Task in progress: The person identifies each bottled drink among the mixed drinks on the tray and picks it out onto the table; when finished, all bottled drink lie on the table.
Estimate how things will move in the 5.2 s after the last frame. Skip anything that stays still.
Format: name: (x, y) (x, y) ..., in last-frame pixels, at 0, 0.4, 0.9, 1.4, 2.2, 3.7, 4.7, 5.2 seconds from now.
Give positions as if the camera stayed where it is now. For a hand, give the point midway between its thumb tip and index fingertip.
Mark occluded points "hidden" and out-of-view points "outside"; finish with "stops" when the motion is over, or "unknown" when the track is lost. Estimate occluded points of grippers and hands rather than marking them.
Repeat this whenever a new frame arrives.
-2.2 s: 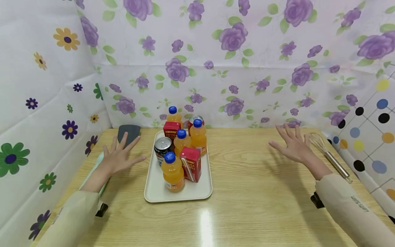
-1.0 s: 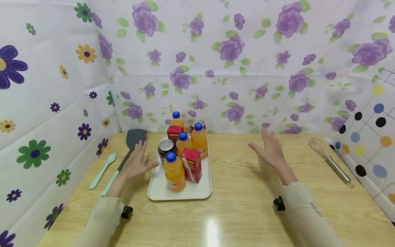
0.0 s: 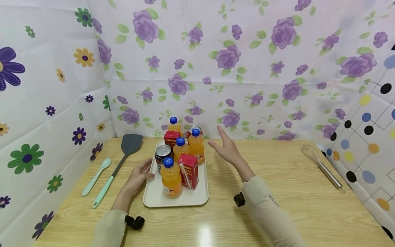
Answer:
orange juice bottle with blue cap: (196, 146) (196, 146) (196, 146) (196, 147) (197, 147) (229, 124) (275, 127) (276, 135)
right hand: (211, 132) (201, 131) (193, 132) (192, 132) (193, 132) (228, 104) (278, 110) (279, 118)

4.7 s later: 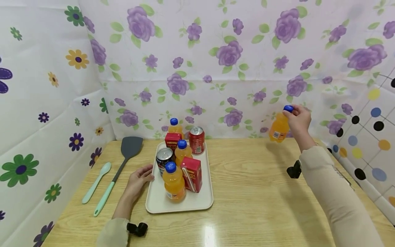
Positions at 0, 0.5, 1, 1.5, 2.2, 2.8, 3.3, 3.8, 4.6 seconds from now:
orange juice bottle with blue cap: (280, 126) (280, 133) stops
right hand: (282, 107) (284, 115) (286, 119) (285, 119) (288, 108) (273, 104) (238, 109) (209, 115) (177, 117)

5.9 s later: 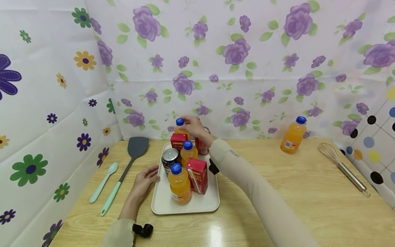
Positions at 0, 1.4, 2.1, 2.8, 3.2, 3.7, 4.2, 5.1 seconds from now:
orange juice bottle with blue cap: (181, 131) (180, 106) (210, 107) (236, 118) (248, 124) (261, 127) (267, 134) (271, 137)
right hand: (177, 123) (175, 84) (206, 86) (235, 98) (249, 103) (263, 107) (267, 115) (274, 120)

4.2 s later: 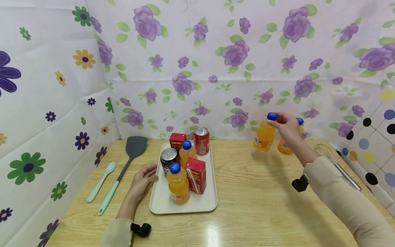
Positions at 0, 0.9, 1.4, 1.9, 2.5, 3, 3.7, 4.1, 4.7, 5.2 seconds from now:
right hand: (266, 116) (271, 121) (270, 121) (270, 121) (272, 117) (258, 123) (219, 136) (201, 141) (186, 144) (184, 144)

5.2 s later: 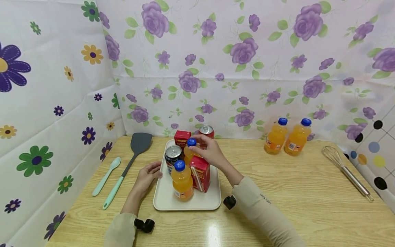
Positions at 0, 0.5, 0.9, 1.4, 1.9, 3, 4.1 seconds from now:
orange juice bottle with blue cap: (192, 153) (192, 153) (192, 153) (194, 152) (201, 148) (241, 144) (293, 143)
right hand: (189, 142) (189, 142) (190, 142) (192, 141) (199, 134) (241, 127) (300, 125)

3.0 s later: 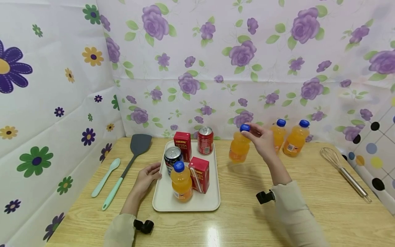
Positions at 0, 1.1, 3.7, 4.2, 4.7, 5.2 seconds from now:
orange juice bottle with blue cap: (239, 145) (291, 144) (304, 154) stops
right hand: (240, 128) (298, 126) (311, 133) (310, 129) (288, 130) (263, 133)

